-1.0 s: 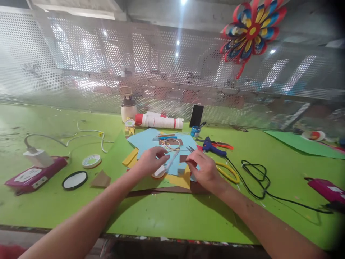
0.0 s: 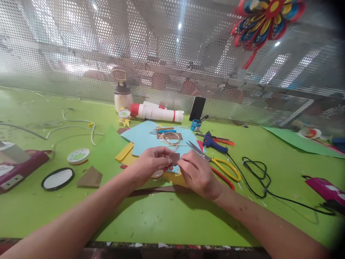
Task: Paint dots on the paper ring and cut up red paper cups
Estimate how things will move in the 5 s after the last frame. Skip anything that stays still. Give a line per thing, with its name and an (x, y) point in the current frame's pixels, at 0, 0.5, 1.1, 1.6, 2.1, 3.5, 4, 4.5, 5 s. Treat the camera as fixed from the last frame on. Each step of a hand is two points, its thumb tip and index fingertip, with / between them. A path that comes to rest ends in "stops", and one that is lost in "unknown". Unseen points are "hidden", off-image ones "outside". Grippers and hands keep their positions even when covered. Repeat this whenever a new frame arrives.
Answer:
small brown paper piece: (176, 158) (175, 160) (179, 158) (175, 156) (165, 149) (165, 138) stops
scissors with red and yellow handles: (218, 168) (218, 168) (218, 168) (218, 168) (212, 166) (194, 175) (193, 176) stops
left hand: (176, 162)/(174, 158) (176, 163)/(176, 156) (175, 162)/(176, 159) (178, 159)/(171, 161) (167, 148)/(162, 150) (166, 140)/(163, 144) (168, 142)/(163, 146) stops
right hand: (182, 165)/(175, 167) (187, 157)/(187, 149) (186, 157)/(186, 148) (184, 154)/(183, 148) (216, 166)/(214, 160) (184, 175)/(180, 176) (182, 176)/(180, 179) (184, 177)/(176, 174) (185, 178)/(175, 174)

